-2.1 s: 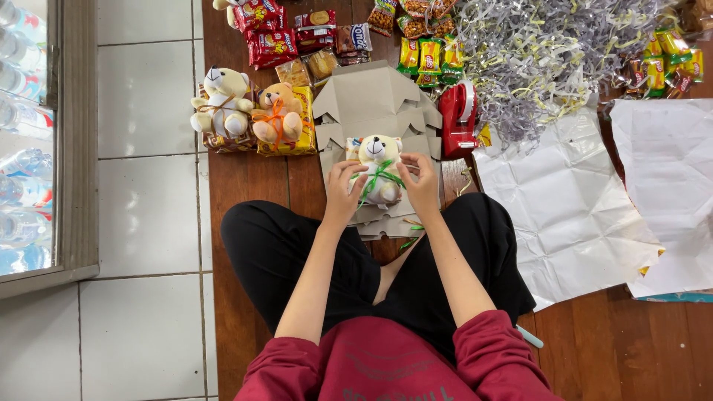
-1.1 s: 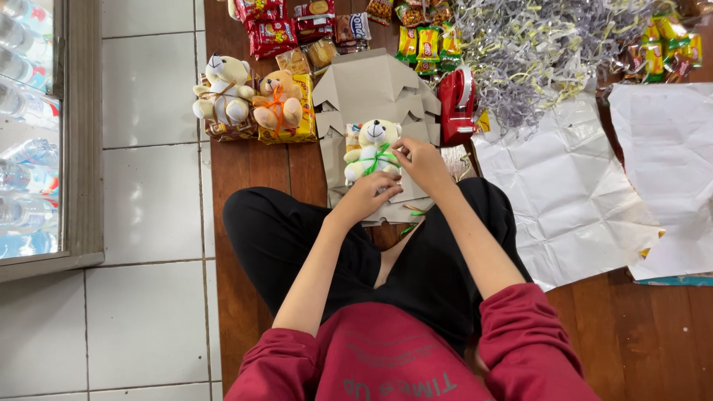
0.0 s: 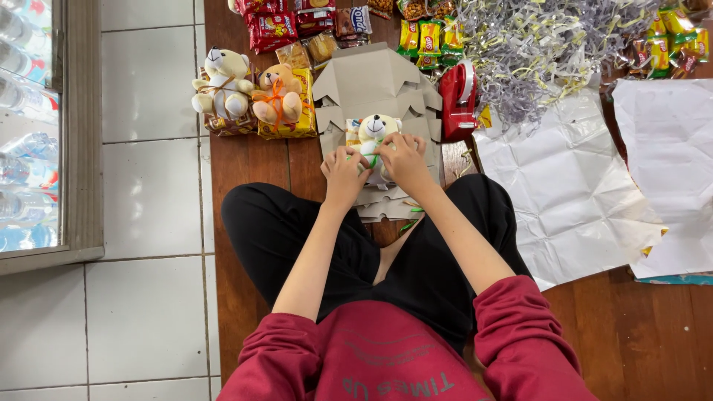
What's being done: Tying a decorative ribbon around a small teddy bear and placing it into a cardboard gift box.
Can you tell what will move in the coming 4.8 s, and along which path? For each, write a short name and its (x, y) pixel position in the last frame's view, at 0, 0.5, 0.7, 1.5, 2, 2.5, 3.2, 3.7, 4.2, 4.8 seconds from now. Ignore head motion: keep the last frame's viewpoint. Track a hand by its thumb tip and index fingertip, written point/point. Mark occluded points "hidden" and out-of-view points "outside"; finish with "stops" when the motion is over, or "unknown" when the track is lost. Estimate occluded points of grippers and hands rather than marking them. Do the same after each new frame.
left hand: (369, 171)/(362, 170) (358, 153)/(357, 153) (358, 151)/(356, 148) (358, 156)/(359, 145) (365, 157)/(376, 154) (361, 162)/(373, 154) (359, 162)/(358, 158) (363, 158)/(357, 158) (366, 153)/(363, 157) (343, 150)/(341, 153)
right hand: (385, 157)/(383, 156) (378, 171)/(379, 165) (380, 177)/(382, 169) (390, 152)/(388, 145) (388, 153)/(387, 151) (384, 200)/(386, 198) (389, 167)/(384, 166) (379, 168)/(369, 160) (380, 169)/(372, 159) (411, 152)/(412, 147)

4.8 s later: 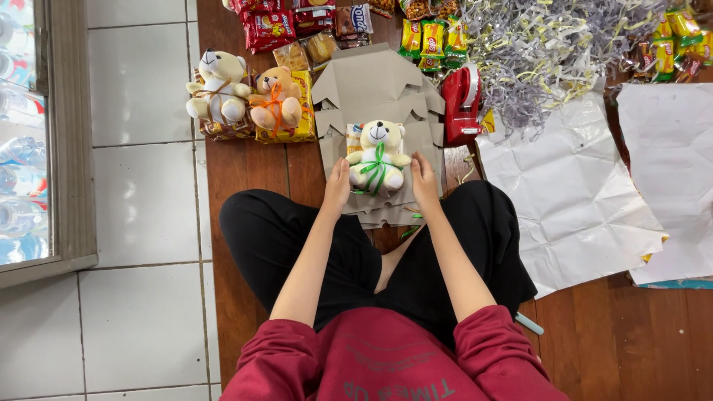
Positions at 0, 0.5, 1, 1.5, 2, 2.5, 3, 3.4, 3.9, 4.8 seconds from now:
cream teddy bear and snack bundle with green ribbon: (377, 156) (373, 153) (316, 142) (304, 161) (300, 176) (274, 166) (262, 171) (247, 169) stops
unfolded gray and green cardboard box: (373, 114) (373, 114) (373, 114) (373, 114) (373, 114) (373, 114) (373, 114) (373, 114) (386, 126) (382, 135)
left hand: (345, 156)/(342, 158) (349, 151)/(345, 152) (290, 150)/(277, 140) (287, 176)/(268, 162) (284, 188)/(276, 182) (254, 181)/(234, 157) (303, 198)/(307, 175) (294, 194)/(292, 166) (342, 199)/(325, 178) (342, 215)/(323, 194)
right hand: (415, 159)/(416, 152) (409, 157)/(401, 157) (360, 152)/(348, 141) (342, 166)/(331, 158) (332, 177)/(325, 176) (301, 168)/(296, 169) (360, 161)/(347, 162) (434, 156)/(421, 153) (431, 175)/(438, 159) (410, 193)/(429, 182)

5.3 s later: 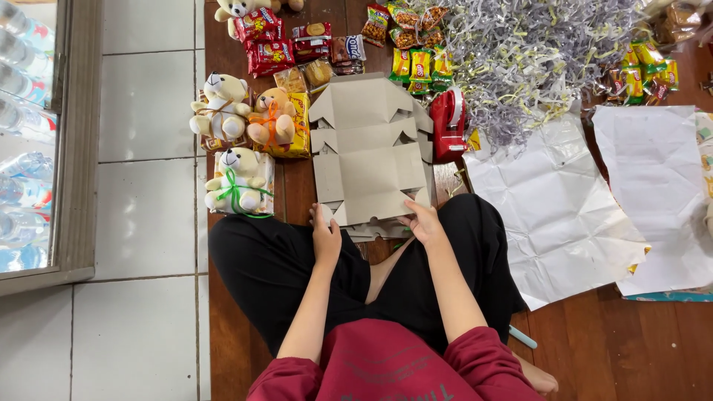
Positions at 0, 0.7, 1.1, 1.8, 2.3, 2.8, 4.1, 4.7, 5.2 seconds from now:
left hand: (332, 222)/(316, 205) (346, 209)/(333, 193) (353, 233)/(350, 202) (348, 237)/(351, 205) (342, 219)/(347, 202) (335, 201)/(318, 185) (341, 191)/(323, 177) (339, 192)/(324, 182) (341, 204)/(332, 185)
right hand: (404, 200)/(408, 197) (402, 215)/(415, 191) (386, 209)/(395, 187) (391, 208)/(394, 185) (386, 217)/(390, 185) stops

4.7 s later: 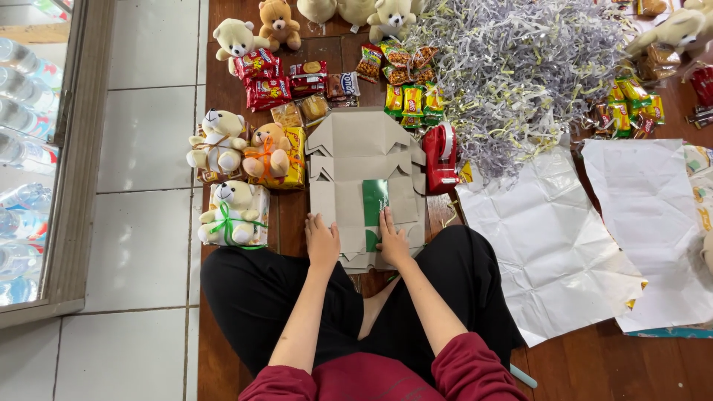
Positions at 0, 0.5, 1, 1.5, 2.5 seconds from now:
left hand: (333, 225)/(318, 215) (334, 238)/(325, 218) (334, 243)/(323, 223) (326, 243)/(316, 226) (302, 226)/(302, 217)
right hand: (378, 247)/(382, 214) (378, 247)/(382, 216) (378, 246)/(384, 217) (386, 232)/(387, 217) (397, 222)/(398, 217)

